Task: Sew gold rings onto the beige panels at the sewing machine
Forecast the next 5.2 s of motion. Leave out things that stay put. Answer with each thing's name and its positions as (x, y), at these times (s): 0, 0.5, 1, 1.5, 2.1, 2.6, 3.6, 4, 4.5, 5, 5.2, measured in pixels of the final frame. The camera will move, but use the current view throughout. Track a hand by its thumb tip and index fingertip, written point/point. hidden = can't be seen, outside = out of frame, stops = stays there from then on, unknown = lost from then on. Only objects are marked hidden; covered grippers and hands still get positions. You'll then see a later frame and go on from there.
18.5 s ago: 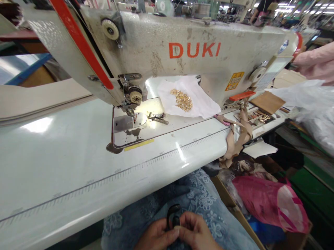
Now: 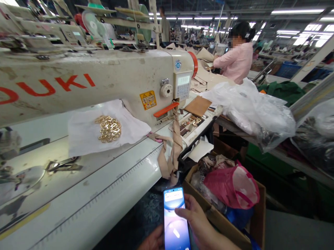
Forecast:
smartphone: (176, 221) (192, 205) (199, 197) (204, 191) (204, 190) (203, 189) (195, 199) (190, 207) stops
right hand: (176, 211)/(178, 197) (186, 215)/(191, 193) unknown

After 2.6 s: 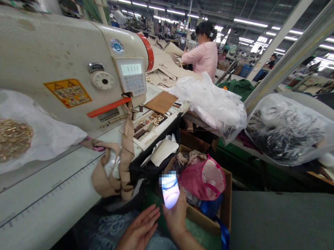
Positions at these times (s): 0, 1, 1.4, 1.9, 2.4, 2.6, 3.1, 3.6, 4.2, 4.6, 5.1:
smartphone: (171, 195) (158, 212) (149, 226) (148, 225) (150, 224) (150, 224) (152, 222) (152, 223) (150, 223) (151, 218) (148, 213)
left hand: (152, 219)/(155, 208) (147, 205)/(149, 200) (134, 211)/(140, 207) (137, 211)/(143, 207) (137, 210)/(143, 205) (137, 211)/(142, 207) (139, 211)/(143, 204) (139, 213)/(144, 205) (139, 212)/(143, 206) (140, 207)/(144, 202) (139, 198)/(147, 195)
right hand: (168, 205)/(178, 186) (152, 227)/(164, 200) (148, 239)/(156, 210) (147, 216)/(150, 198) (147, 211)/(151, 196) (146, 212)/(151, 195) (141, 204)/(151, 191) (142, 204)/(151, 192) (147, 211)/(151, 195) (152, 226)/(150, 205) (150, 230)/(149, 199)

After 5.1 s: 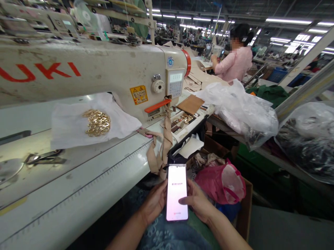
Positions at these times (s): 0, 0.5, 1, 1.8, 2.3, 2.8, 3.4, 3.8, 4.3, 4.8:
right hand: (180, 204)/(178, 182) (180, 207)/(177, 184) (180, 210)/(178, 184) (179, 200)/(178, 185) (180, 193)/(177, 186) (183, 204)/(177, 187) (180, 210)/(178, 185) (180, 207)/(177, 185) (187, 209)/(178, 189) (182, 200)/(179, 189)

